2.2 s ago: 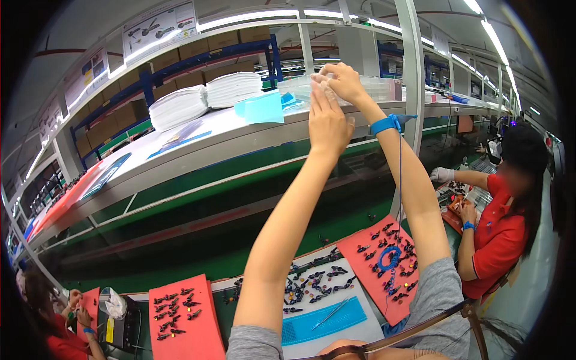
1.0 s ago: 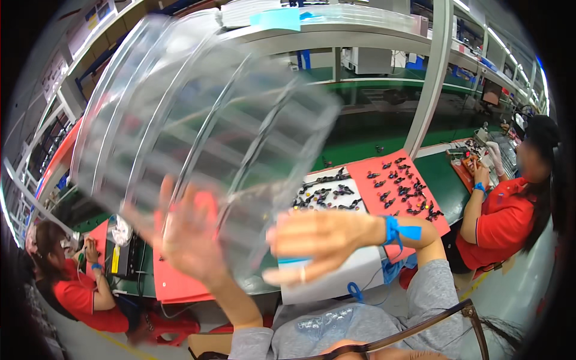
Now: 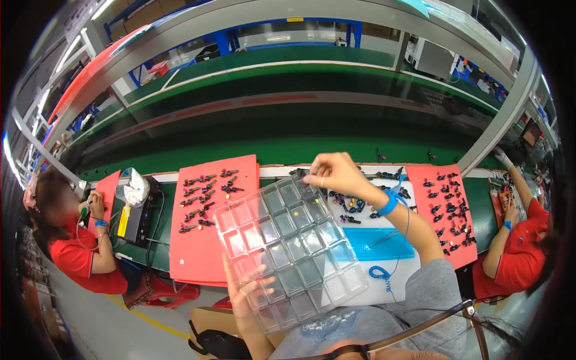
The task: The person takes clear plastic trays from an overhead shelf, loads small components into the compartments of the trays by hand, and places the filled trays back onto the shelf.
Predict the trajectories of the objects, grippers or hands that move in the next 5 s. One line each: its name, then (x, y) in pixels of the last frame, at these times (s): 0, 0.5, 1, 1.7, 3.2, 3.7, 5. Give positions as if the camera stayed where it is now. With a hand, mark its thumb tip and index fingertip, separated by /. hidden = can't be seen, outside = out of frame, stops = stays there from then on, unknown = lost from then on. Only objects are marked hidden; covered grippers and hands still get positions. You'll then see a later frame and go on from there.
clear plastic compartment tray: (290, 252) (300, 252) (304, 258) (293, 261) (294, 266) (297, 259) (314, 263)
black earbud with yellow tip: (305, 179) (315, 186) (314, 191) (312, 198) (313, 205) (321, 195) (343, 202)
black earbud with orange tip: (380, 156) (369, 145) (317, 181) (296, 206) (296, 212) (302, 205) (325, 207)
black earbud with pink tip: hidden hidden hidden (295, 171) (282, 217) (286, 212) (312, 210)
black earbud with pink tip: hidden hidden hidden hidden (267, 220) (271, 215) (296, 213)
black earbud with pink tip: hidden hidden hidden hidden hidden (285, 163) (281, 217)
left hand: (254, 285)/(224, 256) (264, 286)/(233, 256) (268, 286)/(239, 256) (260, 295)/(231, 266) (261, 296)/(231, 268) (264, 294)/(235, 264) (281, 286)/(254, 255)
right hand: (307, 179)/(315, 175) (365, 146)/(368, 140) (319, 181)/(316, 181) (303, 172)/(297, 167) (274, 187)/(266, 181) (290, 165)/(286, 159) (294, 179)/(290, 169)

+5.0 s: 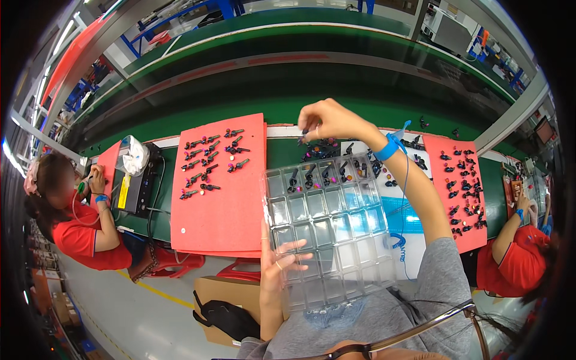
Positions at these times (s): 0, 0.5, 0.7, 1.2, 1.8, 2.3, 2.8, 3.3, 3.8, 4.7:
black earbud with yellow tip: (361, 167) (356, 169) (355, 169) (350, 170) (364, 168) (349, 168) (351, 167) (353, 167) (354, 167) (359, 167)
black earbud with pink tip: (304, 137) (279, 183) (277, 187) (269, 190) (268, 190) (267, 189) (270, 187) stops
black earbud with pink tip: hidden hidden hidden (304, 156) (284, 214) (272, 215) (275, 213) stops
black earbud with pink tip: hidden hidden hidden hidden hidden (307, 139) (293, 199) (291, 213) (293, 212) hidden
dark blue earbud: hidden hidden hidden hidden hidden hidden hidden (325, 132) (320, 130) (296, 208)
right hand: (309, 140)/(304, 128) (294, 181)/(288, 171) (292, 173)/(287, 166) (307, 158)/(307, 152) (291, 218)/(284, 209) (307, 144)/(313, 136) (300, 208)/(296, 200) (328, 139)/(323, 134) (320, 136)/(319, 129) (302, 213)/(293, 205)

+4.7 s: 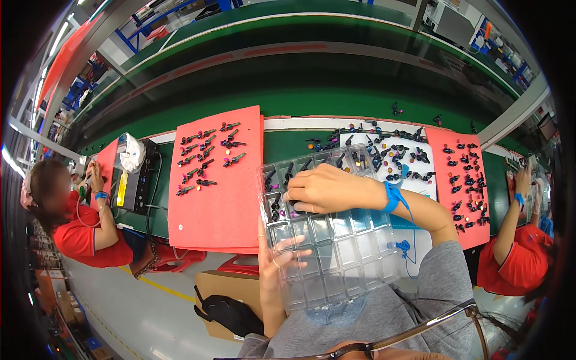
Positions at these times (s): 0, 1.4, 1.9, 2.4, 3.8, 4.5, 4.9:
clear plastic compartment tray: (329, 226) (316, 228) hidden hidden (290, 231) (303, 229) (300, 224)
black earbud with yellow tip: (358, 160) hidden hidden hidden (309, 160) (324, 158) (314, 150)
black earbud with orange tip: (341, 162) hidden hidden hidden (291, 168) (306, 167) (297, 159)
black earbud with pink tip: hidden (305, 171) hidden hidden (273, 176) (288, 173) (279, 167)
black earbud with pink tip: hidden (287, 177) hidden hidden (256, 183) (269, 180) (263, 175)
black earbud with pink tip: (289, 176) (272, 181) hidden hidden (240, 190) (253, 186) (246, 183)
black earbud with pink tip: (269, 182) (252, 188) hidden hidden (222, 199) (235, 194) (230, 193)
black earbud with pink tip: (275, 209) (260, 214) hidden hidden (231, 223) (243, 220) (240, 217)
black earbud with pink tip: hidden (278, 214) hidden hidden (250, 222) (262, 219) (258, 216)
dark blue earbud: (293, 203) (296, 211) hidden hidden (267, 216) (280, 213) (274, 208)
black earbud with orange tip: hidden (316, 197) hidden hidden (285, 203) (298, 201) (292, 194)
black earbud with pink tip: hidden hidden (313, 163) (309, 150) (304, 196) (319, 196) (311, 188)
black earbud with pink tip: hidden hidden hidden hidden (321, 192) (341, 187) (332, 176)
dark blue earbud: hidden hidden (372, 104) (372, 104) (372, 104) (357, 104) (351, 196)
left hand: (289, 254)/(260, 220) (275, 260)/(245, 227) unknown
right hand: (300, 209)/(291, 201) (324, 203)/(316, 195) (314, 172)/(310, 162) (313, 160)/(308, 154) (332, 192)/(319, 186) (359, 102)/(359, 100) (359, 200)/(354, 200)

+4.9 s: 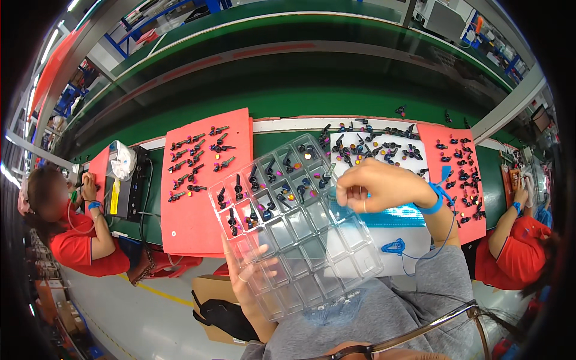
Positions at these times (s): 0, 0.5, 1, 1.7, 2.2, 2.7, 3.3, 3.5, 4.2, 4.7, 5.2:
clear plastic compartment tray: (294, 227) (295, 228) (296, 228) (296, 224) (295, 223) (296, 219) (289, 221) (288, 222) (292, 215) (288, 220) (288, 215)
black earbud with yellow tip: (306, 151) (308, 152) (310, 154) (305, 149) (304, 148) (301, 143) (291, 145) (289, 144) (296, 138) (287, 142) (287, 137)
black earbud with orange tip: (289, 161) (291, 162) (292, 163) (288, 159) (288, 159) (286, 153) (276, 156) (273, 156) (280, 150) (271, 154) (273, 149)
black earbud with pink tip: (271, 170) (273, 171) (274, 171) (271, 168) (270, 168) (269, 162) (259, 166) (256, 167) (265, 161) (255, 166) (257, 161)
black earbud with pink tip: (255, 178) (256, 178) (258, 178) (253, 176) (254, 176) (253, 171) (243, 177) (240, 177) (249, 171) (240, 178) (241, 172)
black earbud with pink tip: (239, 187) (240, 187) (242, 187) (238, 185) (238, 184) (238, 182) (229, 187) (226, 188) (234, 183) (226, 189) (227, 184)
black earbud with pink tip: (222, 198) (224, 198) (225, 197) (221, 196) (222, 195) (222, 194) (214, 200) (211, 201) (217, 196) (211, 203) (211, 197)
black earbud with orange tip: (284, 196) (286, 196) (288, 196) (284, 193) (284, 193) (285, 188) (275, 191) (273, 190) (283, 184) (274, 189) (277, 182)
black earbud with pink tip: (304, 190) (306, 190) (308, 190) (302, 186) (301, 185) (301, 178) (291, 181) (289, 180) (299, 173) (290, 177) (291, 171)
black earbud with pink tip: (325, 177) (326, 178) (328, 178) (323, 177) (322, 176) (321, 169) (310, 170) (309, 169) (317, 163) (309, 167) (311, 165)
dark blue earbud: (342, 200) (343, 205) (344, 209) (347, 198) (344, 200) (340, 197) (335, 194) (332, 193) (331, 191) stops
black earbud with pink tip: hidden hidden hidden hidden (352, 179) (336, 193) (312, 204) (311, 204) (310, 201) (310, 199) (313, 197)
black earbud with yellow tip: hidden hidden hidden hidden hidden hidden hidden (337, 148) (305, 197) (295, 211) (297, 204)
black earbud with pink tip: hidden hidden hidden hidden hidden hidden hidden hidden hidden (320, 131) (302, 182)
right hand: (352, 201)/(347, 201) (342, 172)/(337, 160) (333, 179)/(323, 175) (348, 211)/(346, 204) (359, 186)/(362, 176) (345, 200)/(340, 190) (355, 140)/(350, 135) (346, 143)/(337, 138) (309, 210)/(316, 196) (328, 130)/(321, 127) (307, 179)/(311, 175)

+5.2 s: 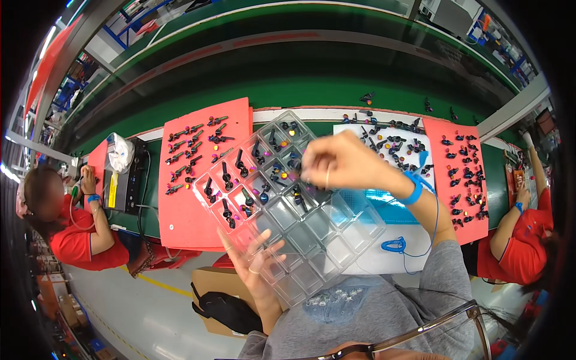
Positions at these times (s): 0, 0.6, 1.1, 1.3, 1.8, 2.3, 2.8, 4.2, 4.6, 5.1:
clear plastic compartment tray: (290, 209) (293, 211) (291, 211) (297, 208) (308, 206) (304, 206) (284, 201) (266, 212) (265, 211) (257, 216)
black earbud with yellow tip: (290, 128) (294, 131) (290, 131) (298, 128) (317, 124) (310, 126) (269, 121) (239, 131) (233, 136) (213, 141)
black earbud with orange tip: (275, 140) (278, 142) (274, 144) (282, 140) (301, 134) (293, 137) (255, 137) (227, 148) (222, 153) (204, 161)
black earbud with pink tip: (258, 152) (262, 154) (258, 155) (264, 151) (283, 145) (277, 147) (241, 152) (217, 165) (212, 170) (197, 179)
black earbud with pink tip: (241, 164) (246, 166) (242, 167) (248, 162) (266, 156) (260, 159) (227, 166) (205, 180) (202, 185) (189, 197)
black earbud with pink tip: (227, 176) (230, 178) (229, 179) (234, 174) (249, 166) (245, 171) (215, 181) (196, 197) (192, 201) (182, 214)
black earbud with pink tip: (210, 190) (213, 191) (212, 193) (217, 188) (231, 179) (226, 184) (203, 199) (188, 215) (185, 219) (178, 234)
black earbud with pink tip: (228, 213) (231, 215) (230, 216) (234, 211) (248, 205) (244, 208) (223, 218) (206, 229) (204, 234) (200, 246)
black earbud with pink tip: (247, 204) (250, 206) (249, 206) (254, 202) (268, 199) (263, 201) (238, 204) (220, 215) (217, 219) (210, 229)
dark blue earbud: (265, 194) (267, 197) (265, 197) (271, 193) (287, 187) (282, 191) (254, 192) (231, 202) (228, 206) (218, 213)
black earbud with orange tip: (278, 175) (281, 177) (279, 177) (286, 174) (302, 170) (296, 173) (263, 171) (239, 181) (236, 185) (222, 191)
black earbud with pink tip: (293, 163) (297, 165) (295, 166) (302, 163) (320, 159) (313, 163) (277, 156) (250, 165) (245, 169) (228, 172)
black earbud with pink tip: (314, 158) (316, 156) (313, 155) (320, 153) (338, 151) (332, 153) (294, 143) (266, 148) (261, 153) (241, 152)
dark blue earbud: (334, 184) (337, 182) (335, 181) (341, 179) (358, 180) (352, 179) (320, 165) (292, 169) (286, 171) (270, 166)
black earbud with pink tip: (316, 191) (319, 189) (318, 188) (324, 185) (330, 185) (335, 186) (304, 175) (277, 180) (272, 182) (259, 181)
black earbud with yellow tip: (299, 198) (302, 200) (299, 201) (306, 198) (311, 198) (316, 198) (287, 190) (263, 197) (259, 200) (248, 202)
black earbud with pink tip: (304, 175) (288, 216) (286, 216) (292, 213) (297, 212) (302, 212) (276, 209) (255, 217) (251, 220) (245, 223)
black earbud with orange tip: (348, 119) (350, 117) (351, 117) (352, 113) (290, 224) (281, 231) (262, 230) (243, 237) (240, 239) (237, 245)
black earbud with pink tip: (366, 99) (366, 99) (366, 99) (366, 99) (366, 99) (346, 98) (349, 161) (315, 183) (311, 184) (297, 177)
black earbud with orange tip: hidden hidden hidden hidden hidden hidden hidden (341, 198) (344, 203) (332, 191)
black earbud with orange tip: hidden hidden hidden hidden hidden hidden hidden (319, 145) (319, 145) (326, 134)
left hand: (260, 254)/(221, 232) (264, 254)/(224, 232) (261, 255)/(223, 233) (263, 253)/(226, 231) (279, 248)/(238, 223) (276, 251)/(236, 225) (257, 251)/(221, 236) (240, 259)/(209, 246) (238, 261)/(205, 249) (243, 269)/(218, 248)
right hand: (310, 173)/(314, 169) (322, 142)/(321, 137) (357, 124)/(350, 118) (349, 118)/(346, 112) (301, 229)/(293, 223) (352, 99)/(342, 92) (352, 167)/(345, 156) (354, 192)/(340, 190) (341, 180)/(328, 170) (331, 134)/(330, 127)

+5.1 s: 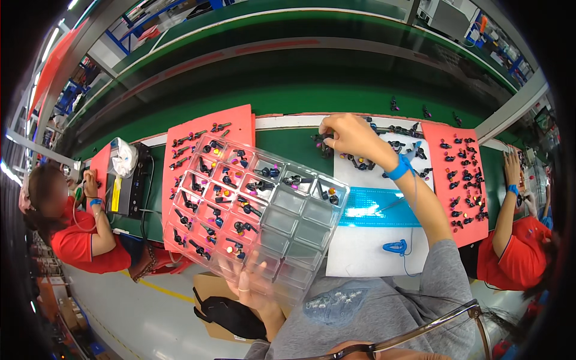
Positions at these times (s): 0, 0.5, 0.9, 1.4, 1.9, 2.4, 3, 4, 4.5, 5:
clear plastic compartment tray: (256, 220) (264, 211) (258, 214) (258, 213) (258, 211) (257, 212) (258, 209) (265, 206) (266, 205) (258, 208)
black earbud with yellow tip: (212, 148) (231, 139) (209, 150) (206, 151) (204, 151) (197, 156) (202, 155) (210, 149) (210, 149) (201, 157)
black earbud with orange tip: (204, 166) (223, 157) (203, 170) (202, 172) (201, 170) (195, 176) (199, 174) (206, 169) (206, 168) (198, 177)
black earbud with pink tip: (197, 184) (215, 175) (197, 189) (197, 190) (197, 190) (192, 195) (196, 193) (202, 188) (203, 188) (195, 196)
black earbud with pink tip: (189, 202) (205, 191) (191, 207) (192, 209) (193, 209) (190, 215) (192, 212) (198, 206) (199, 206) (193, 214)
black earbud with pink tip: (183, 219) (198, 208) (186, 226) (189, 228) (190, 227) (188, 234) (191, 231) (197, 225) (197, 224) (191, 232)
black earbud with pink tip: (178, 238) (191, 227) (182, 246) (188, 248) (189, 248) (189, 255) (191, 250) (195, 245) (196, 244) (191, 251)
black earbud with pink tip: (200, 250) (213, 239) (208, 254) (213, 255) (214, 254) (214, 258) (216, 254) (220, 250) (220, 249) (216, 255)
black earbud with pink tip: (210, 234) (224, 222) (215, 236) (218, 236) (220, 234) (218, 239) (220, 235) (226, 229) (226, 228) (220, 235)
dark blue earbud: (218, 218) (235, 206) (224, 218) (225, 217) (226, 215) (222, 220) (225, 216) (231, 211) (232, 210) (225, 217)
black earbud with orange tip: (221, 196) (240, 185) (224, 196) (225, 195) (225, 194) (219, 198) (222, 195) (230, 189) (230, 189) (222, 196)
black earbud with pink tip: (228, 178) (248, 168) (229, 177) (228, 176) (228, 175) (221, 179) (224, 176) (232, 171) (232, 171) (223, 178)
black earbud with pink tip: (240, 158) (261, 150) (240, 157) (237, 156) (236, 154) (227, 156) (230, 155) (240, 150) (240, 150) (230, 157)
dark blue earbud: (268, 172) (288, 163) (269, 167) (266, 163) (265, 159) (257, 160) (259, 158) (268, 155) (267, 154) (257, 159)
black earbud with pink tip: (258, 186) (277, 176) (258, 182) (255, 179) (255, 176) (251, 177) (254, 175) (260, 172) (260, 171) (252, 176)
black earbud with yellow tip: (248, 207) (266, 195) (253, 203) (254, 200) (254, 197) (247, 199) (250, 195) (259, 192) (258, 191) (249, 196)
black earbud with pink tip: (244, 228) (261, 216) (251, 224) (253, 221) (254, 218) (248, 221) (251, 216) (258, 213) (259, 211) (251, 216)
black earbud with orange tip: (236, 249) (252, 239) (245, 246) (250, 244) (251, 241) (248, 245) (250, 240) (257, 236) (257, 235) (251, 239)
black earbud with pink tip: (293, 182) (294, 177) (294, 172) (292, 166) (292, 162) (284, 160) (285, 159) (295, 156) (293, 155) (283, 159)
black earbud with orange tip: (329, 195) (327, 187) (326, 180) (324, 174) (323, 168) (320, 163) (319, 162) (329, 161) (326, 159) (317, 162)
black earbud with orange tip: (323, 139) (305, 186) (294, 190) (292, 185) (292, 181) (286, 179) (286, 176) (295, 174) (294, 173) (284, 176)
black earbud with orange tip: hidden (324, 146) (325, 146) (320, 170) (326, 186) (323, 182) (322, 179) (331, 179) (325, 178) (320, 177)
black earbud with pink tip: hidden hidden hidden hidden hidden (349, 145) (338, 147) (292, 196) (291, 194) (282, 198)
black earbud with yellow tip: hidden hidden hidden hidden hidden hidden hidden (356, 128) (320, 189) (318, 195)
left hand: (242, 273)/(218, 253) (258, 263)/(234, 243) (264, 271)/(228, 248) (271, 269)/(230, 246) (275, 266)/(232, 244) (272, 268)/(231, 247) (274, 265)/(233, 244) (281, 261)/(238, 240) (281, 259)/(238, 239) (274, 263)/(233, 244)
right hand: (329, 139)/(328, 132) (312, 189)/(304, 175) (330, 147)/(325, 138) (329, 167)/(324, 164) (335, 167)/(333, 161) (346, 150)/(349, 143) (337, 152)/(337, 145) (357, 135)/(357, 129) (325, 195)/(319, 183) (359, 121)/(357, 113)

